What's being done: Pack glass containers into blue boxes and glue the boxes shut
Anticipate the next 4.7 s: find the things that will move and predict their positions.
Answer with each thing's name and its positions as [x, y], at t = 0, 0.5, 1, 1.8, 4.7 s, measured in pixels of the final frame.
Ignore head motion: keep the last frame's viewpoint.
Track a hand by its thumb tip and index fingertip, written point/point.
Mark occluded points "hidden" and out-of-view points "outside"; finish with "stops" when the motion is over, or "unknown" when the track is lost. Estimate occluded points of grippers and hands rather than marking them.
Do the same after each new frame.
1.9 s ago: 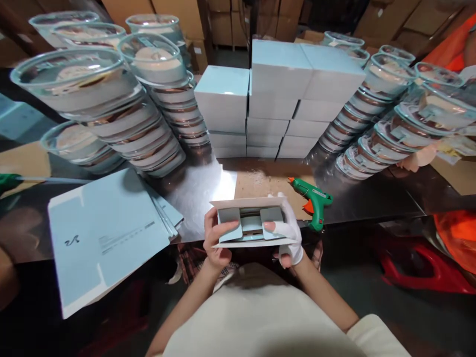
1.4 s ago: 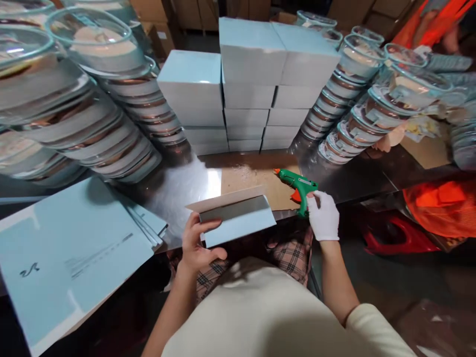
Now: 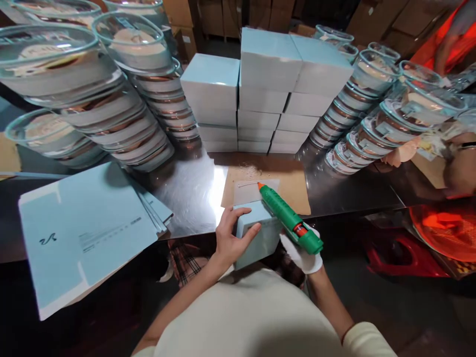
light blue cardboard box: [254, 233] [250, 228] [251, 237] [233, 227] [207, 53]
light blue cardboard box: [86, 234] [86, 234] [86, 234] [86, 234] [266, 230]
left hand: [255, 222]/[248, 212] [243, 225]/[236, 215] [233, 225]/[215, 206] [201, 204]/[202, 204] [252, 251]/[245, 229]

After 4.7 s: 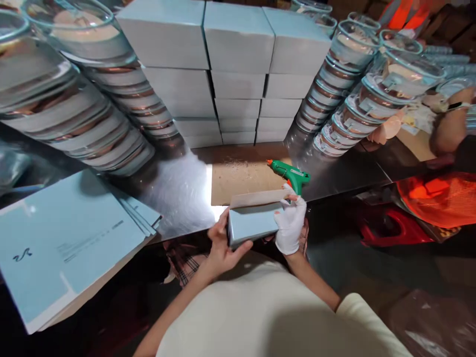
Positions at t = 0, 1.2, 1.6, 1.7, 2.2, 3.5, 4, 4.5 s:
green hot glue gun: [292, 175] [264, 219] [287, 199] [296, 194] [296, 173] stops
light blue cardboard box: [257, 219] [244, 232] [240, 226] [239, 228] [243, 228] [223, 218] [217, 213] [212, 208]
round glass container: [408, 74] [408, 74] [408, 74] [408, 74] [408, 74] [408, 74] [435, 76] [418, 91]
left hand: [246, 241]/[236, 221] [248, 216]/[241, 207] [238, 219]/[230, 209] [236, 219]/[228, 210] [235, 226]/[228, 215] [211, 225]/[201, 198] unknown
right hand: [276, 210]/[287, 195] [260, 232]/[266, 232] [279, 214]/[283, 215] [286, 203]/[287, 205] [274, 184]/[276, 179] [352, 89]/[350, 86] outside/[428, 75] [416, 57]/[418, 65]

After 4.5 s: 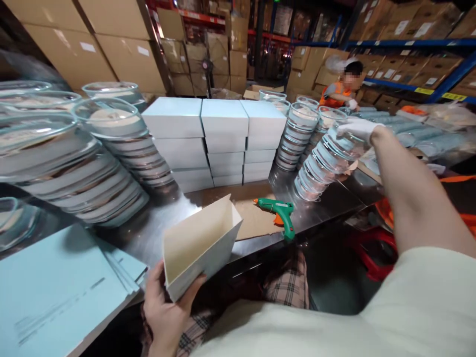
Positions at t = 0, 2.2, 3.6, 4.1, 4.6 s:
light blue cardboard box: [201, 248] [223, 243] [224, 249] [221, 253] [222, 238]
round glass container: [346, 142] [225, 243] [225, 249] [221, 256] hidden
left hand: [197, 269]/[166, 259] [198, 292]/[211, 249] [229, 289]/[177, 264] [219, 286]/[190, 266] unknown
right hand: [337, 124]/[341, 127] [250, 270]/[236, 238] [251, 257]/[239, 248] unknown

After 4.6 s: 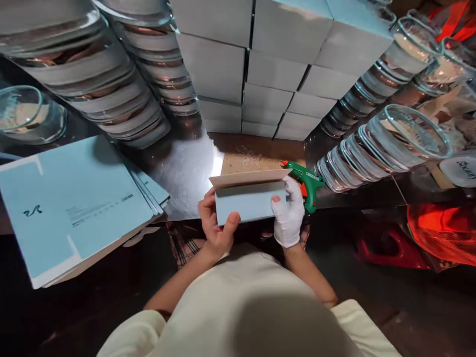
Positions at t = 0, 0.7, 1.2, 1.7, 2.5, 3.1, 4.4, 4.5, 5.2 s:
green hot glue gun: [305, 179] [305, 180] [327, 200] [277, 217] [305, 180] stops
light blue cardboard box: [250, 198] [265, 202] [263, 219] [262, 224] [268, 224] [252, 229] outside stops
light blue cardboard box: [73, 205] [73, 205] [73, 205] [73, 205] [73, 205] [73, 205] [86, 202] [49, 211] [229, 219]
right hand: [271, 200]/[274, 184] [304, 198]/[308, 198] [300, 216]/[290, 215] [272, 230]/[276, 230] [273, 193]/[272, 186] [268, 217]/[261, 204] [385, 17]/outside [373, 68]/outside [264, 207]/[262, 197]

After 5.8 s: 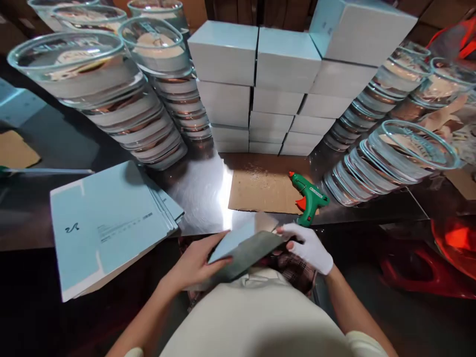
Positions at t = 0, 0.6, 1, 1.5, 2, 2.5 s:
green hot glue gun: [309, 195] [309, 195] [308, 193] [353, 198] [280, 236] [317, 197]
light blue cardboard box: [245, 248] [269, 223] [261, 234] [264, 232] [264, 238] [259, 235]
left hand: [231, 257]/[235, 233] [251, 247]/[238, 216] [252, 235]/[248, 224] [258, 230]/[254, 220] [262, 231]/[258, 220] [251, 231]/[246, 220]
right hand: [284, 244]/[274, 229] [290, 217]/[297, 205] [305, 206]/[315, 209] [316, 212]/[316, 214] [277, 245]/[278, 242] [309, 203]/[305, 207]

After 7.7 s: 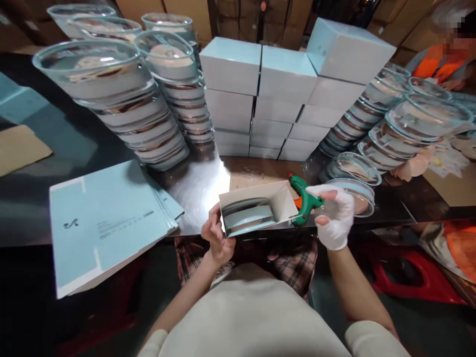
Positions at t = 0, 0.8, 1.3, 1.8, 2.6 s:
green hot glue gun: [305, 197] [304, 196] [326, 191] [272, 227] [299, 184]
light blue cardboard box: [257, 209] [242, 203] [257, 226] [257, 235] [256, 228]
left hand: [229, 237]/[226, 203] [228, 236]/[223, 209] [247, 221]/[240, 212] [256, 224]/[249, 215] [246, 226]/[238, 217]
right hand: [313, 218]/[308, 186] [300, 209]/[306, 213] [300, 209]/[300, 212] [269, 240]/[271, 237] [286, 199]/[287, 197]

